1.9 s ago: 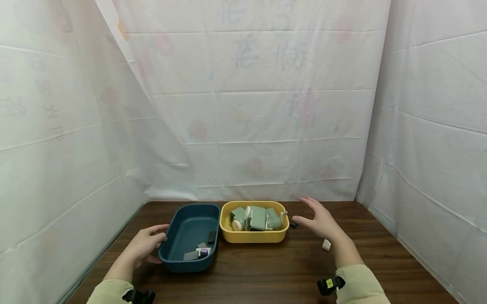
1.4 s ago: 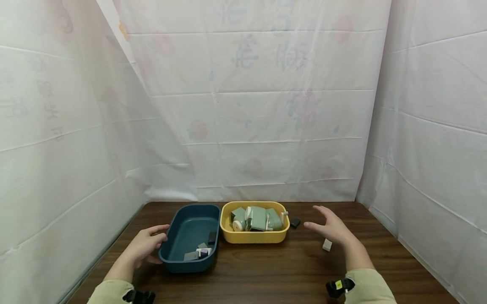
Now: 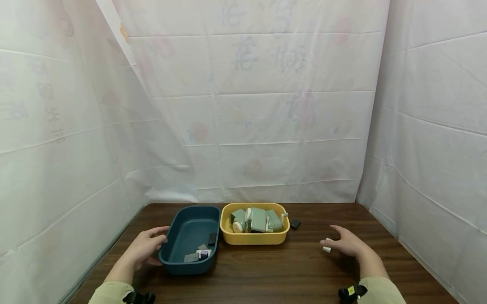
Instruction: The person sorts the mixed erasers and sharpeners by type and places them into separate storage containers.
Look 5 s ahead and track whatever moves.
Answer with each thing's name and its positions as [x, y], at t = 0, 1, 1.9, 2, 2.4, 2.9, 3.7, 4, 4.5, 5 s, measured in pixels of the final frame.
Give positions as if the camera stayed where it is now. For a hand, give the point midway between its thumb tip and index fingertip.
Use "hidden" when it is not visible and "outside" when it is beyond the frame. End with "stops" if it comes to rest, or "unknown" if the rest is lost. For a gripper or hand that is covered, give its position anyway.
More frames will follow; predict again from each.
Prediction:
white rectangular eraser: [326, 249] [328, 244] [328, 244] [328, 244] [328, 244] [328, 244] [327, 242] [326, 239] [321, 236] [315, 233]
right hand: [321, 234] [321, 242] [321, 246] [321, 246] [321, 246] [322, 246] [320, 243] [319, 242] [315, 239] [309, 236]

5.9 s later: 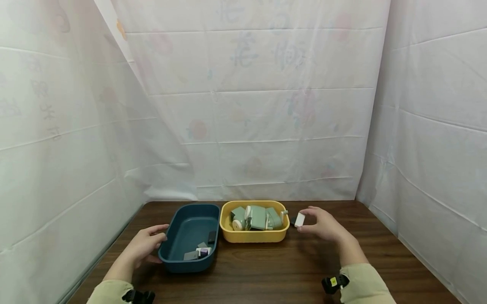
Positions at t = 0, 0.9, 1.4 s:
white rectangular eraser: [300, 220] [284, 209] [276, 204]
right hand: [293, 222] [278, 210] [270, 206]

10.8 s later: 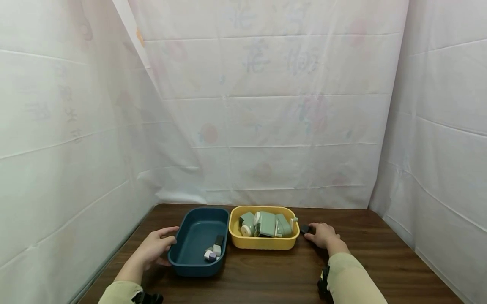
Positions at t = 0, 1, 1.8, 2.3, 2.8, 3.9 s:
black rectangular eraser: [305, 229] [308, 228] [310, 218] [312, 210] [312, 203] [301, 202]
right hand: [302, 232] [305, 230] [307, 220] [308, 213] [308, 205] [298, 205]

